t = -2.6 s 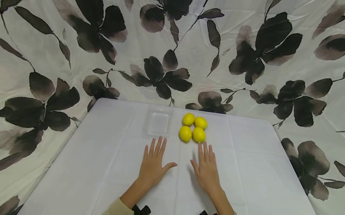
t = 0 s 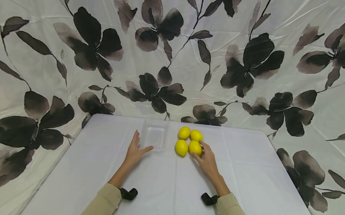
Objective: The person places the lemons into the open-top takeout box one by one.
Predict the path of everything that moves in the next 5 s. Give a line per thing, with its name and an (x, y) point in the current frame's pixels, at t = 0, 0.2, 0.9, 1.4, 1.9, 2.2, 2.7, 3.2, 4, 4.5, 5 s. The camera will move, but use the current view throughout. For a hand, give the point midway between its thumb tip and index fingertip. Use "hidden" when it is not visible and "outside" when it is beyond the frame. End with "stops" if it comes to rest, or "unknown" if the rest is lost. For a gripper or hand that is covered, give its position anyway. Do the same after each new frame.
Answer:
yellow lemon: (195, 148) (195, 148) (194, 148) (192, 144) (181, 138) (167, 139) (156, 141) (152, 143) (154, 146) (158, 143) (158, 143)
left hand: (140, 137) (141, 138) (143, 140) (143, 142) stops
right hand: (190, 146) (190, 146) (189, 146) (187, 142) (176, 136) (162, 137) (151, 139) (147, 141) (149, 140) (158, 137) (169, 137)

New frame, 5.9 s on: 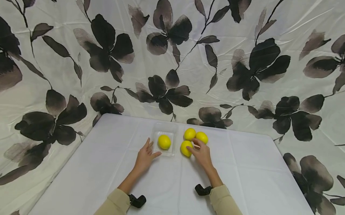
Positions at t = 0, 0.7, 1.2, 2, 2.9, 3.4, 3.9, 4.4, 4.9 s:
yellow lemon: (187, 149) (186, 148) (186, 146) (173, 140) (162, 143) (160, 146) stops
right hand: (184, 142) (181, 145) (181, 142) (168, 136) (157, 140) (157, 141) (160, 139) (166, 136) (180, 134)

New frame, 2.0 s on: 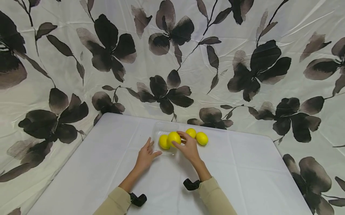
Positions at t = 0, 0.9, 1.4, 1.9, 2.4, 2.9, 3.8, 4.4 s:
yellow lemon: (174, 140) (163, 142) (161, 145) (164, 145) stops
right hand: (169, 136) (157, 140) (158, 141) (161, 139) (167, 136) (181, 134) (198, 133) (198, 136)

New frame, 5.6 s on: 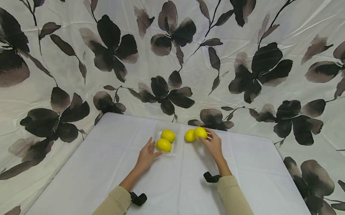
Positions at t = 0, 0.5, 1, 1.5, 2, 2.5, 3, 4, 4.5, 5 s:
yellow lemon: (201, 134) (187, 132) (170, 140) (163, 145) (161, 144) stops
right hand: (196, 132) (183, 131) (166, 138) (159, 143) (160, 142) (174, 134) (186, 131) (185, 134) (184, 134) (182, 129)

